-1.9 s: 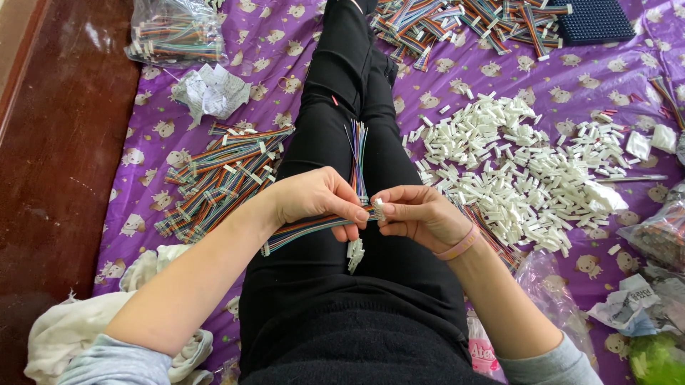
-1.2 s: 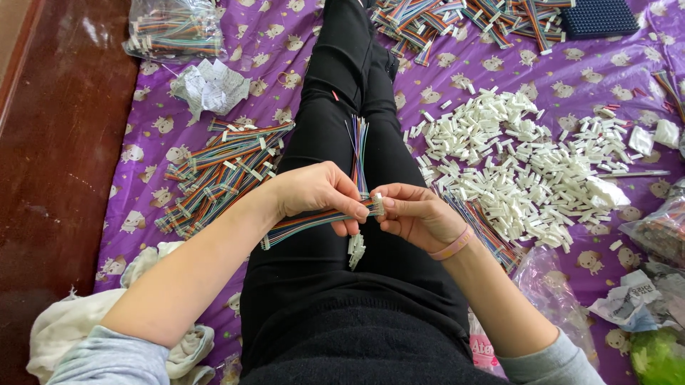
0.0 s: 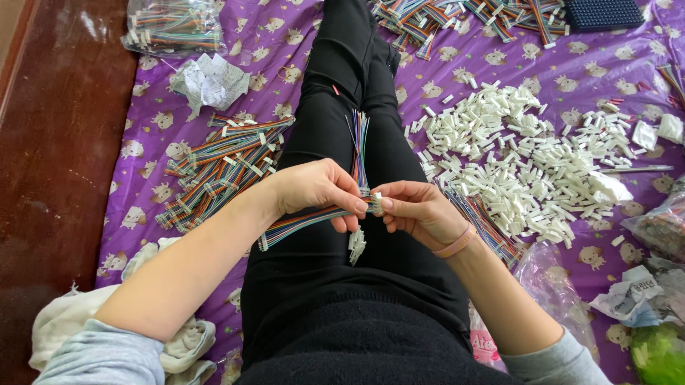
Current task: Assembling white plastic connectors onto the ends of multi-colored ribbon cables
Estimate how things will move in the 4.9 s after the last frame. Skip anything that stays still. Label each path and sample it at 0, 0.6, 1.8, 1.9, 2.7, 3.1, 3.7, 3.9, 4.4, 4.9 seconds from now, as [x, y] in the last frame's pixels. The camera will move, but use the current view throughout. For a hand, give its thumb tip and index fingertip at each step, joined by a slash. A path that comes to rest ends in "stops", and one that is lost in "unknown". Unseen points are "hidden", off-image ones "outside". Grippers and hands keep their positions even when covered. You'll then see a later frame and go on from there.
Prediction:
multi-colored ribbon cable: [314, 217] [317, 227] [354, 197] [355, 196] hidden hidden hidden hidden hidden hidden
multi-colored ribbon cable: hidden hidden hidden hidden hidden [357, 168] [360, 129] [347, 134] [346, 147] [347, 207]
handful of white connectors: [356, 244] [356, 244] [356, 244] [356, 244] [366, 216] [370, 200] [386, 214] hidden hidden hidden
left hand: [366, 214]/[365, 213] [365, 220]/[363, 220] [364, 205]/[358, 215] [365, 206]/[359, 216] [377, 196]/[349, 185] [345, 153]/[344, 159] [375, 183]/[379, 187] [369, 185]/[375, 185] [361, 145]/[369, 148] [379, 164]/[379, 164]
right hand: [382, 203]/[376, 193] [374, 206]/[373, 201] [373, 197]/[373, 192] [372, 198]/[371, 193] [350, 258]/[348, 230] [357, 213]/[353, 201] [368, 193]/[363, 198] [360, 200]/[360, 210] [366, 205]/[365, 210] [393, 158]/[379, 173]

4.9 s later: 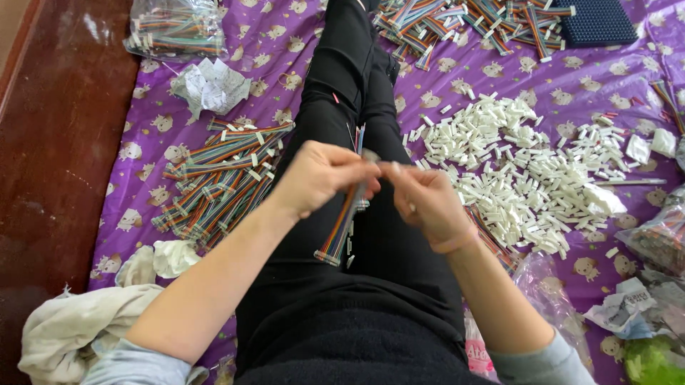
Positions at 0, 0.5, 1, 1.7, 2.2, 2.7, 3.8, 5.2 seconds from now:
multi-colored ribbon cable: [345, 214] [344, 228] [345, 229] [335, 218] [328, 234] [326, 227] [314, 219] [311, 227]
handful of white connectors: hidden hidden hidden [405, 207] [395, 219] [404, 225] [408, 225] hidden
left hand: [377, 171]/[377, 172] [383, 196]/[383, 195] [382, 193]/[383, 194] [374, 191]/[375, 190] [373, 216]/[374, 213] [373, 218]/[375, 214] [364, 221]/[365, 220] [363, 229]/[363, 226]
right hand: [390, 165]/[377, 180] [381, 170]/[370, 171] [382, 171]/[369, 170] [394, 168]/[370, 175] [377, 203]/[364, 189] [378, 207]/[368, 198] [381, 209]/[373, 201] [377, 211]/[373, 209]

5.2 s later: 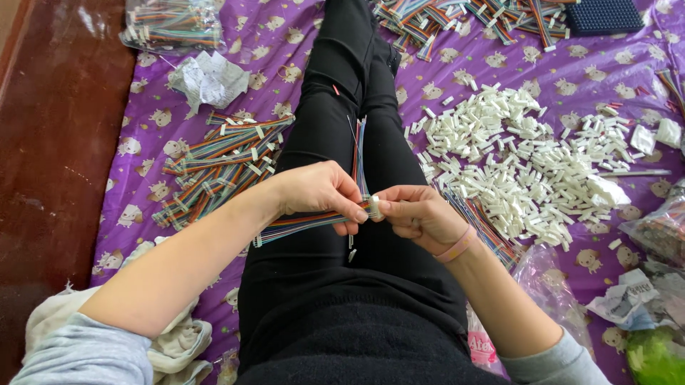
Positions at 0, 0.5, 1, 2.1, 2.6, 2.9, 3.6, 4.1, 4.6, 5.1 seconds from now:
multi-colored ribbon cable: [312, 221] [314, 224] [313, 223] [311, 224] [311, 225] [316, 227] [332, 230] stops
handful of white connectors: hidden [413, 224] [417, 221] [415, 224] [415, 223] [407, 221] [404, 214] [401, 215] [401, 227] [405, 231]
white plastic connector: [375, 205] [375, 205] [376, 203] [375, 205] [375, 204] [387, 205] [392, 202] hidden hidden hidden
left hand: [365, 223]/[365, 220] [369, 224]/[369, 220] [368, 221]/[366, 217] [366, 224]/[367, 222] [366, 223]/[368, 219] [373, 215]/[373, 211] [378, 202]/[378, 203] [373, 202]/[374, 204] [375, 215]/[376, 216] [378, 219]/[380, 222]
right hand: [379, 205]/[375, 203] [380, 207]/[372, 200] [380, 205]/[374, 197] [380, 210]/[373, 202] [380, 208]/[374, 201] [385, 189]/[369, 191] [390, 178]/[375, 184] [399, 191]/[371, 185] [380, 204]/[376, 201] [377, 217]/[370, 206]

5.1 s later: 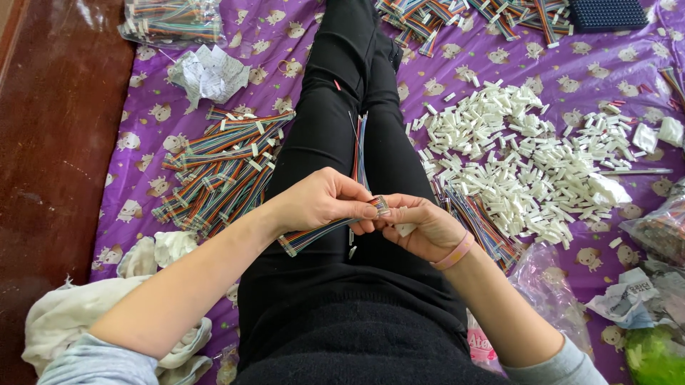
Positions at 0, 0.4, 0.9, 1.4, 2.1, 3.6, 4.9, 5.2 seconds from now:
multi-colored ribbon cable: [330, 226] [317, 223] [312, 218] [313, 218] [316, 224] [350, 197] [215, 149] [215, 149]
multi-colored ribbon cable: hidden hidden hidden hidden hidden hidden [354, 137] [348, 157]
handful of white connectors: [405, 228] [409, 225] [412, 225] [414, 220] [405, 207] [393, 201] hidden hidden
white plastic connector: hidden [380, 204] [379, 206] [379, 208] [373, 204] [369, 195] hidden hidden
left hand: [378, 215]/[380, 219] [368, 222]/[371, 222] [365, 220]/[367, 219] [366, 221]/[367, 220] [363, 219]/[366, 221] [362, 206]/[349, 213] [375, 184]/[380, 181] [349, 130]/[357, 133]
right hand: [377, 213]/[370, 202] [386, 212]/[378, 202] [383, 211]/[375, 200] [382, 209]/[376, 201] [373, 208]/[374, 200] [368, 199]/[369, 195] [369, 200]/[370, 207] [368, 213]/[370, 221]

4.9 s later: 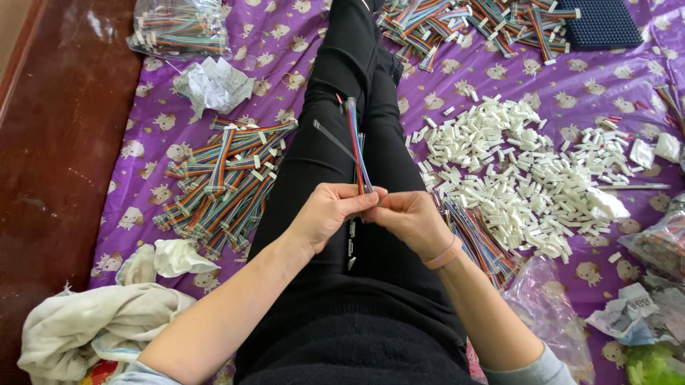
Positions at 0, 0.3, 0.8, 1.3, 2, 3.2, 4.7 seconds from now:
multi-colored ribbon cable: [356, 150] [350, 169] [358, 189] [347, 237] [348, 237] [332, 232] [320, 225]
handful of white connectors: hidden hidden hidden hidden hidden [401, 234] [421, 231]
left hand: [376, 196]/[381, 193] [352, 143]/[360, 146] [361, 136]/[370, 141] [392, 202]/[388, 206] [388, 201]/[389, 201] [380, 216]/[380, 219] [369, 226]/[369, 228]
right hand: [370, 211]/[371, 218] [369, 224]/[371, 232] [367, 244]/[363, 245] [391, 173]/[379, 175] [377, 178]/[374, 175] [380, 215]/[373, 210] [390, 218]/[379, 210]

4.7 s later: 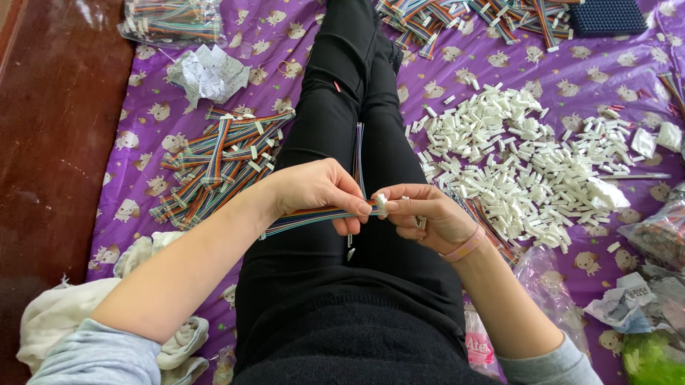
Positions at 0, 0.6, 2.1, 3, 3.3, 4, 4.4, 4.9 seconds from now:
multi-colored ribbon cable: [318, 216] [315, 217] [350, 211] [263, 139] [225, 164] stops
multi-colored ribbon cable: hidden hidden hidden [357, 169] [356, 167] [394, 137] [362, 169] [356, 216]
handful of white connectors: [421, 221] [423, 223] [403, 201] hidden hidden hidden [392, 216] hidden
white plastic connector: [381, 205] [381, 204] [374, 202] [282, 134] hidden hidden hidden hidden
left hand: [368, 217]/[368, 219] [367, 217]/[367, 217] [364, 204]/[366, 217] [275, 150]/[276, 145] [333, 181]/[331, 189] [381, 186]/[391, 182] [379, 177]/[375, 181] [396, 184]/[393, 186]
right hand: [389, 209]/[378, 200] [387, 207]/[377, 197] [372, 205]/[373, 199] [370, 190]/[379, 201] [359, 197]/[368, 197] [373, 196]/[373, 204] [365, 223]/[374, 227] [381, 156]/[377, 158]

